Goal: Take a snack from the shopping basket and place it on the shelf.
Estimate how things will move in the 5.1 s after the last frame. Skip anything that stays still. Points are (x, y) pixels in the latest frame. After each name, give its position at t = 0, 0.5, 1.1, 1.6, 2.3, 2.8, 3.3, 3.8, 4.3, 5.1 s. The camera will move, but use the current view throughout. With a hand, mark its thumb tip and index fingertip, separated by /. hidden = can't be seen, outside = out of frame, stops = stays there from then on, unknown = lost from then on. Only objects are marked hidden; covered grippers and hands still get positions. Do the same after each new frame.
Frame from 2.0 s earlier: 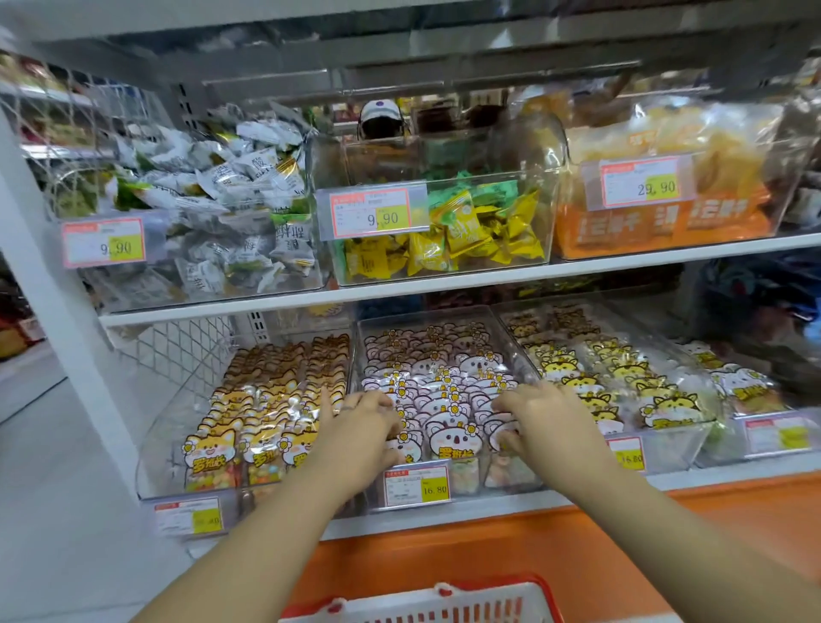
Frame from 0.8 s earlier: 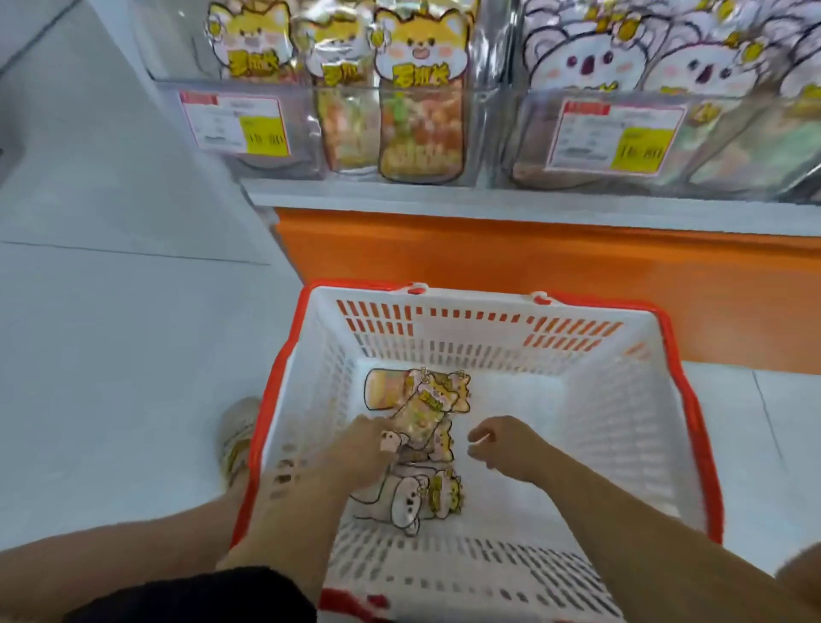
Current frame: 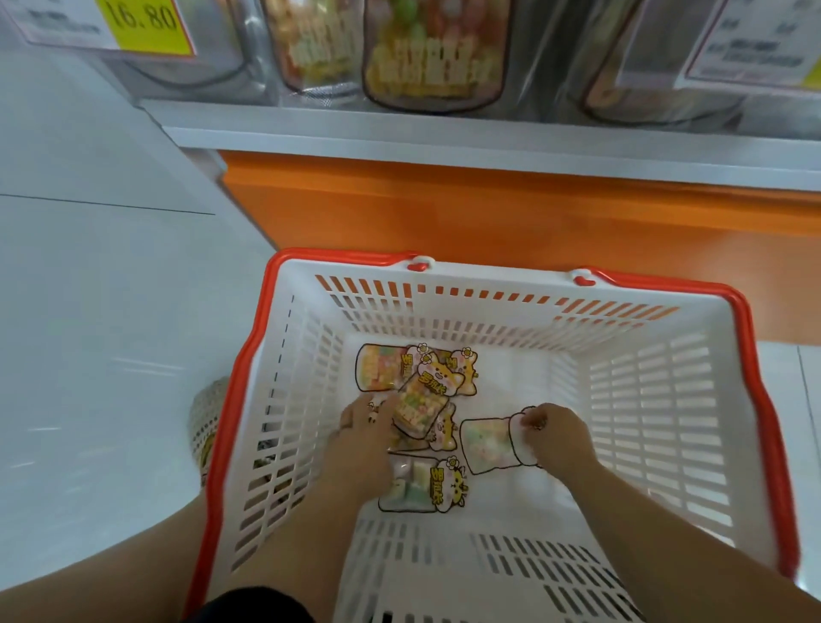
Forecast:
orange shiba candy pouches (pair): (423, 403) (435, 397) (427, 430) (467, 391) (489, 429) (518, 424) (517, 430) (519, 427) (535, 381) outside
orange shiba candy pouches (pair): (403, 366) (403, 366) (403, 366) (403, 366) (403, 366) (423, 371) (440, 381) (443, 427) (382, 379) hidden
white koala candy pouch: (498, 442) (555, 425) stops
white koala candy pouch: (376, 411) (377, 429) (379, 451) stops
left hand: (389, 462)/(393, 395) (419, 421)/(392, 383) (403, 445)/(401, 427) (458, 398)/(454, 382) (451, 422)/(460, 415) (379, 381)/(400, 343) (428, 384)/(434, 365) (430, 423)/(428, 402) (402, 377)/(366, 350) unknown
right hand: (533, 433)/(520, 431) (437, 440)/(442, 428) (457, 431)/(478, 415) (476, 389)/(494, 397) (488, 428)/(488, 414) (513, 423)/(515, 409) (513, 427)/(516, 415) (512, 426)/(515, 411) (529, 371)/(528, 345) outside

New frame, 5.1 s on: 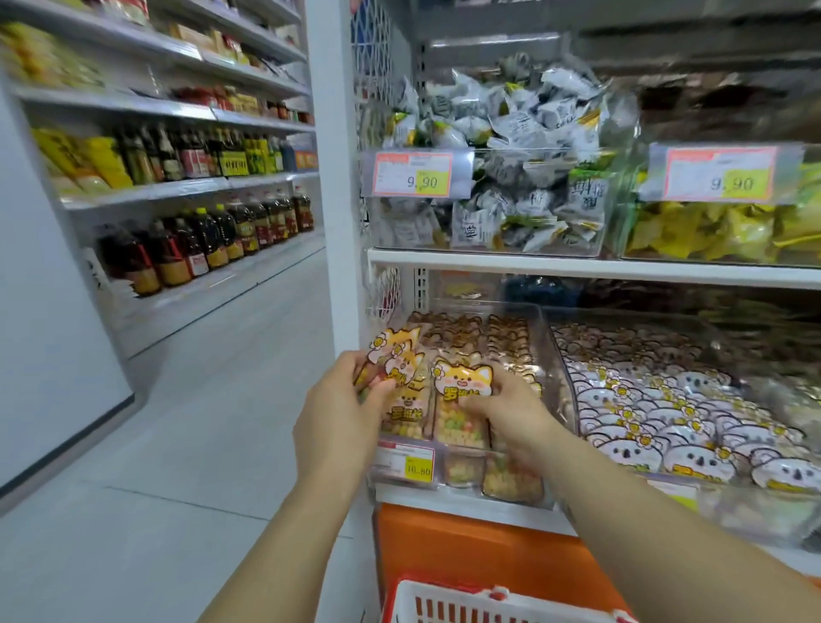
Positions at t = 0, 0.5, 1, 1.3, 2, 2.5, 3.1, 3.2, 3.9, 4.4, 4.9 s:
orange shiba candy pouches (pair): (462, 407) (462, 427) (472, 447) stops
orange shiba candy pouches (pair): (391, 367) (385, 377) (422, 371) (412, 406) (415, 427) stops
left hand: (388, 377)/(374, 366) (384, 383)/(373, 370) (417, 369)/(406, 347) (390, 388)/(388, 345) (415, 437)/(413, 410) (400, 405)/(413, 379) (515, 590)/(526, 574) outside outside outside outside
right hand: (458, 411)/(461, 390) (466, 435)/(462, 399) (430, 380)/(444, 354) (418, 430)/(439, 405) (478, 447)/(480, 425) (460, 451)/(468, 398) outside/(529, 614) outside outside outside outside

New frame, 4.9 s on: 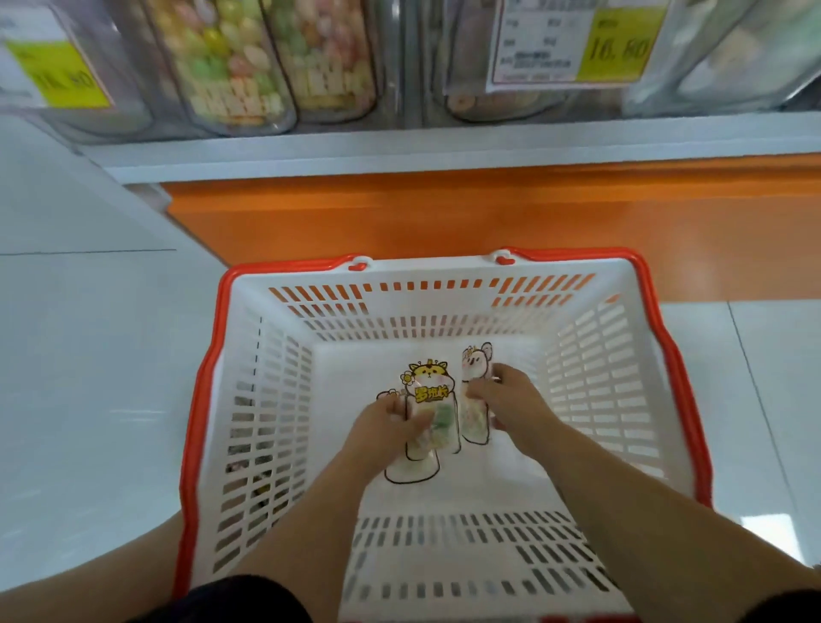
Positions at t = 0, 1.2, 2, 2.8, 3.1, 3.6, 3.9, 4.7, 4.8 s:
white koala candy pouch: (407, 452) hidden outside hidden hidden outside outside hidden hidden
yellow tiger candy pouch: (432, 405) hidden outside outside outside outside outside hidden hidden

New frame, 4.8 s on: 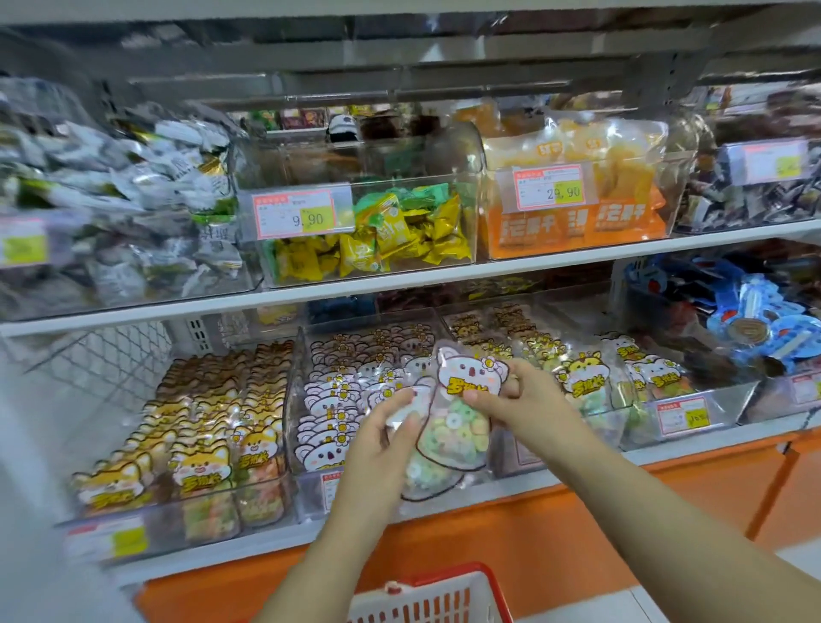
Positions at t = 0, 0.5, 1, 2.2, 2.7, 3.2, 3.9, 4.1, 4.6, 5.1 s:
white koala candy pouch: (460, 407) (391, 414) (391, 448) stops
white koala candy pouch: (418, 450) (301, 402) (304, 410) (444, 396) (437, 411) (429, 424) (453, 423) (453, 427) (450, 430) (448, 433)
left hand: (419, 418)/(419, 394) (296, 403)/(233, 348) (301, 409)/(248, 352) (399, 396)/(412, 398) (385, 460)/(401, 447) (348, 456)/(369, 452) (433, 446)/(423, 436) (428, 452)/(426, 453) (440, 466)/(422, 468) (437, 453)/(428, 451)
right hand: (465, 399)/(473, 381) (399, 411)/(408, 392) (393, 450)/(397, 419) (469, 368)/(476, 366) (429, 397)/(425, 368) (441, 412)/(405, 385) (460, 419)/(436, 391) (459, 423)/(448, 396) (457, 431)/(448, 404) (461, 420)/(446, 404)

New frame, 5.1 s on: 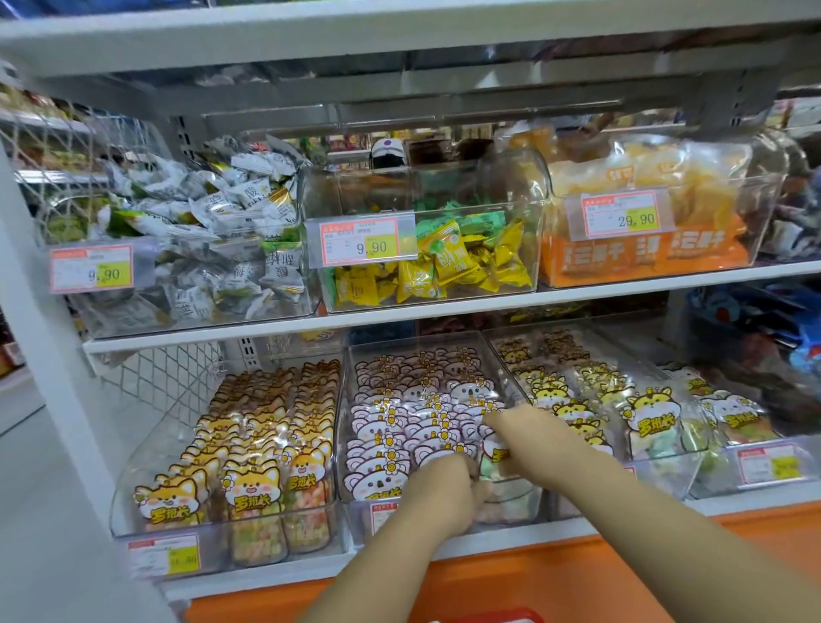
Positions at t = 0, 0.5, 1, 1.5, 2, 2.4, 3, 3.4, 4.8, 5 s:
left hand: (489, 488)/(478, 484) (476, 492)/(472, 489) (296, 492)/(308, 471) (206, 502)/(220, 475) (196, 505)/(229, 439) (205, 521)/(228, 463) (190, 488)/(228, 422) (272, 511)/(270, 455) (296, 502)/(312, 439) (284, 501)/(316, 445)
right hand: (515, 453)/(498, 435) (513, 463)/(488, 437) (323, 509)/(323, 480) (293, 493)/(270, 473) (243, 495)/(255, 439) (266, 516)/(272, 459) (252, 521)/(257, 427) (328, 467)/(317, 426) (328, 412)/(324, 413) (329, 409)/(324, 416)

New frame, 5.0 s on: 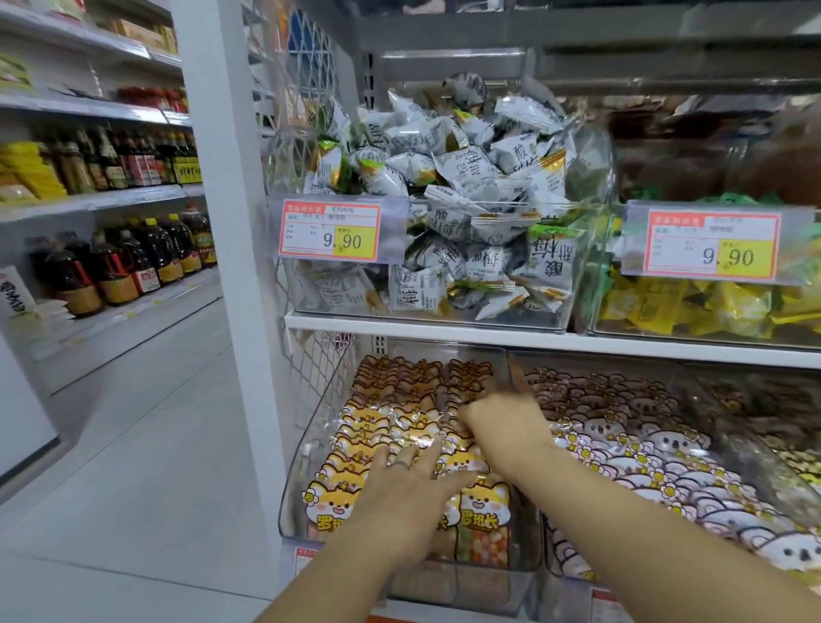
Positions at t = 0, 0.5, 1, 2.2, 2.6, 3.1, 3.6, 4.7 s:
left hand: (439, 525)/(477, 466) (397, 481)/(387, 423) (405, 493)/(382, 422) (429, 507)/(380, 410) (423, 512)/(392, 405) (353, 518)/(369, 465) (327, 494)/(342, 478) (392, 512)/(391, 481)
right hand: (493, 425)/(481, 431) (391, 455)/(390, 406) (383, 466)/(410, 433) (426, 419)/(417, 403) (402, 446)/(402, 420) (438, 528)/(431, 468) (421, 504)/(393, 468) (476, 492)/(455, 444)

